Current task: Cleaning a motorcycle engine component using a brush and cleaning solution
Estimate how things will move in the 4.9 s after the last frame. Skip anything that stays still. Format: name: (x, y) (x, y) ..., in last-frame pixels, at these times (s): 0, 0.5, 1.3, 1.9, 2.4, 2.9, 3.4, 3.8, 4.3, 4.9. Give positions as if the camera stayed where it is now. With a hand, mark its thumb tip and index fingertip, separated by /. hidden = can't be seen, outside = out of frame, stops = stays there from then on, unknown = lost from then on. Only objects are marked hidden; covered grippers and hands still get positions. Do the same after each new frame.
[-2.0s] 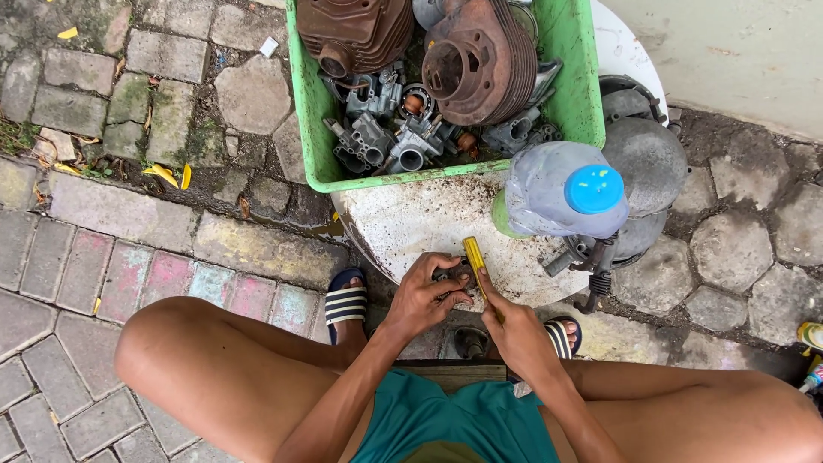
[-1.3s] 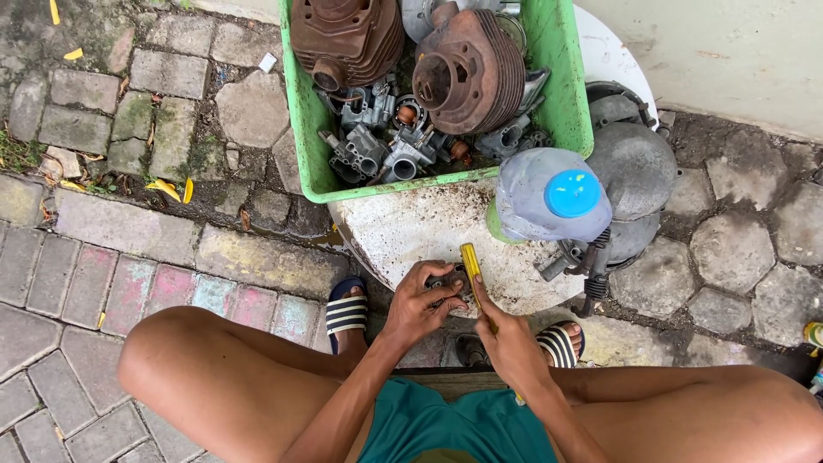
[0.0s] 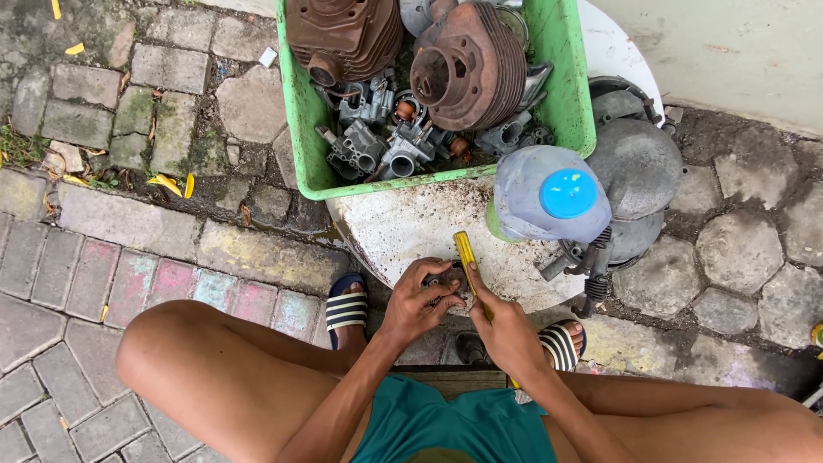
yellow wire brush: (472, 273) (474, 283) (472, 281) (476, 282) (483, 299) (485, 293) (477, 278) (477, 280) (474, 275) (484, 298)
right hand: (474, 309)/(472, 270) (471, 329)/(478, 283) (471, 322)/(475, 280) (482, 323)/(476, 281) (494, 342)/(480, 297) (497, 331)/(481, 288) (484, 321)/(476, 273) (484, 322)/(473, 275) (478, 309)/(470, 262) (493, 339)/(479, 290)

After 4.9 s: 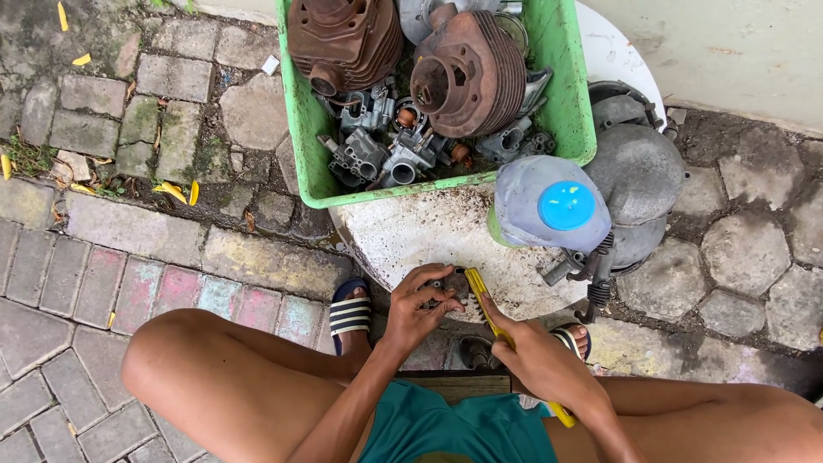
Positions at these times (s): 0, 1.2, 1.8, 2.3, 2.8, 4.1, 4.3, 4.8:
yellow wire brush: (485, 304) (476, 272) (480, 286) (476, 289) (506, 331) (535, 307) (516, 312) (496, 306)
small gray metal engine part: (450, 288) (456, 283) (463, 289) (451, 288) (467, 308) (463, 294) (465, 287) (457, 279)
left hand: (461, 300)/(454, 298) (470, 300)/(448, 260) (475, 308)/(459, 261) (465, 299)/(445, 266) (432, 284)/(480, 279) (436, 253)/(481, 274) (433, 244)/(489, 262) (437, 238)/(486, 264)
right hand: (495, 345)/(479, 295) (478, 321)/(478, 281) (486, 324)/(479, 278) (473, 327)/(483, 282) (515, 358)/(512, 318) (509, 324)/(550, 311) (487, 339)/(518, 317) (468, 324)/(491, 300)

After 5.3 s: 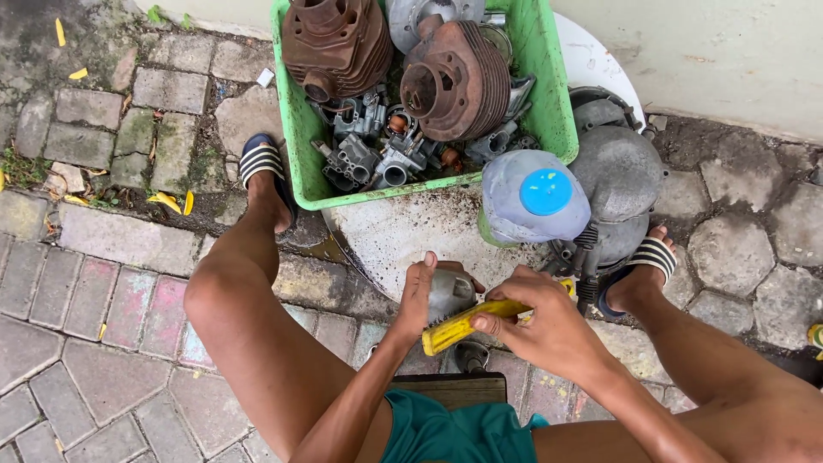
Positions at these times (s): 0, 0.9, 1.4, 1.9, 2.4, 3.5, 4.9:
yellow wire brush: (489, 313) (488, 311) (493, 322) (501, 308) (521, 307) (520, 300) (511, 308)
small gray metal engine part: (449, 293) (444, 308) (454, 323) (458, 321) (462, 307) (465, 300) (449, 327)
left hand: (425, 253)/(448, 288) (426, 275)/(454, 310) (438, 289)/(461, 300) (460, 304)/(473, 322) (440, 268)/(464, 296) (451, 264)/(454, 307) (446, 289)/(451, 317)
right hand: (482, 315)/(493, 306) (474, 321)/(484, 314) (473, 344)/(490, 328) (485, 323)/(500, 312) (499, 339)/(518, 306) (498, 331)/(527, 296) (496, 338)/(507, 309)

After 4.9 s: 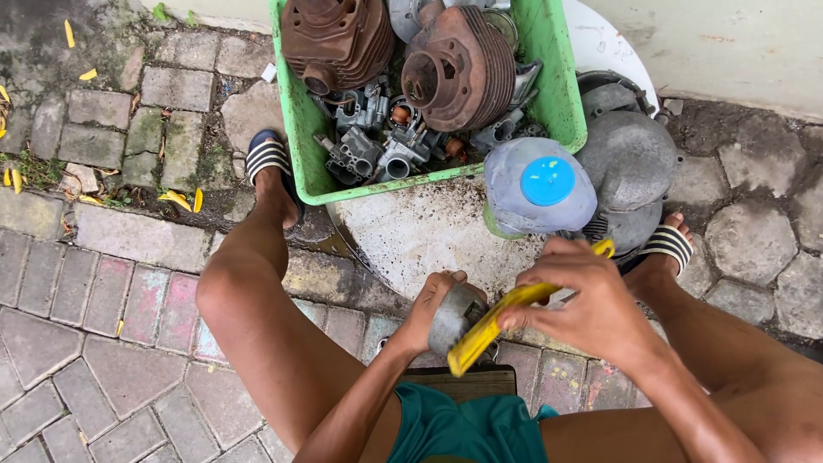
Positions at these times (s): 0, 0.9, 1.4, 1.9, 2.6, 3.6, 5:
yellow wire brush: (517, 300) (517, 293) (516, 283) (515, 280) (490, 314) (513, 281) (522, 292)
small gray metal engine part: (455, 319) (464, 309) (456, 318) (463, 311) (445, 300) (461, 281) (475, 300)
left hand: (452, 281)/(457, 308) (455, 273)/(472, 288) (440, 285)/(456, 285) (450, 281)/(458, 287) (441, 260)/(443, 275) (443, 256)/(472, 281) (457, 264)/(456, 307)
right hand: (502, 330)/(513, 300) (493, 313)/(507, 291) (497, 300)/(513, 279) (497, 297)/(513, 278) (472, 342)/(485, 311) (489, 303)/(514, 279) (502, 292)/(528, 291)

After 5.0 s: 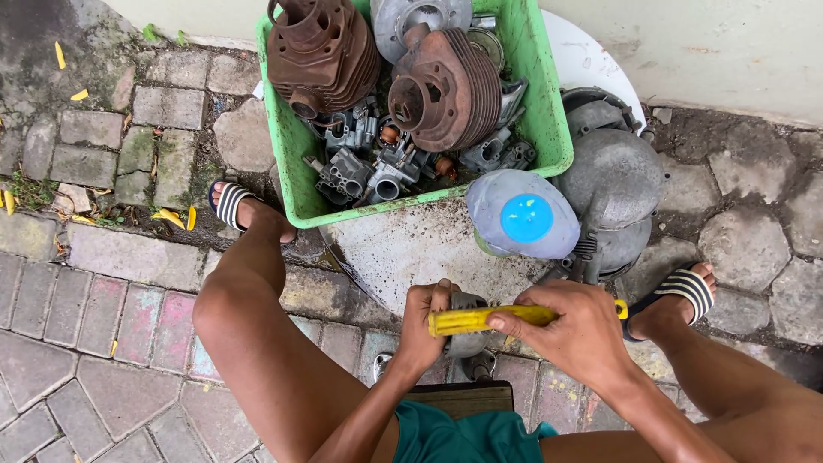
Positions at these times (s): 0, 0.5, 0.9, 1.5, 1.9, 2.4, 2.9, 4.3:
yellow wire brush: (511, 315) (501, 331) (518, 289) (502, 309) (499, 318) (486, 333) (496, 324) (506, 316)
small gray metal engine part: (465, 322) (459, 306) (450, 297) (448, 298) (451, 306) (451, 312) (459, 307) (468, 342)
left hand: (447, 285)/(446, 329) (442, 269)/(451, 311) (434, 260)/(458, 287) (432, 284)/(456, 283) (448, 286)/(464, 286) (460, 290)/(466, 293) (441, 271)/(454, 320) (443, 301)/(471, 319)
right hand: (490, 317)/(516, 314) (478, 348)/(510, 334) (500, 293)/(529, 287) (480, 321)/(501, 316) (482, 334)/(498, 324) (470, 369)/(487, 338) (470, 342)/(493, 322) (491, 317)/(506, 321)

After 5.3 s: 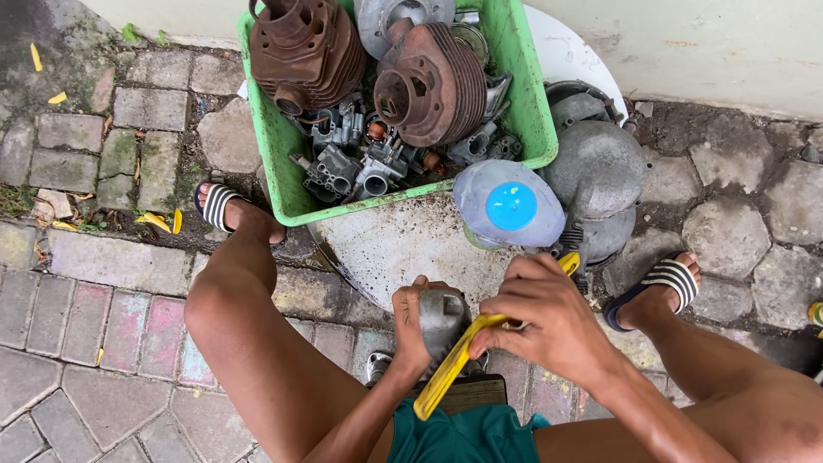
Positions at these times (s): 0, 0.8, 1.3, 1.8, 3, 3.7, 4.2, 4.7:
yellow wire brush: (484, 324) (483, 308) (482, 312) (483, 326) (501, 303) (476, 332) (480, 323) (496, 297)
small gray metal engine part: (442, 322) (431, 305) (433, 300) (436, 304) (452, 313) (446, 315) (436, 311) (438, 296)
left hand: (411, 287)/(435, 308) (415, 289)/(410, 272) (432, 293)/(412, 281) (409, 272)/(416, 290) (425, 289)/(437, 298) (410, 294)/(419, 292) (402, 291)/(410, 289) (409, 277)/(443, 309)
right hand: (467, 350)/(481, 321) (472, 331)/(483, 301) (465, 339)/(480, 309) (462, 342)/(486, 324) (488, 328)/(502, 300) (460, 358)/(480, 327) (465, 346)/(483, 319) (483, 311)/(504, 288)

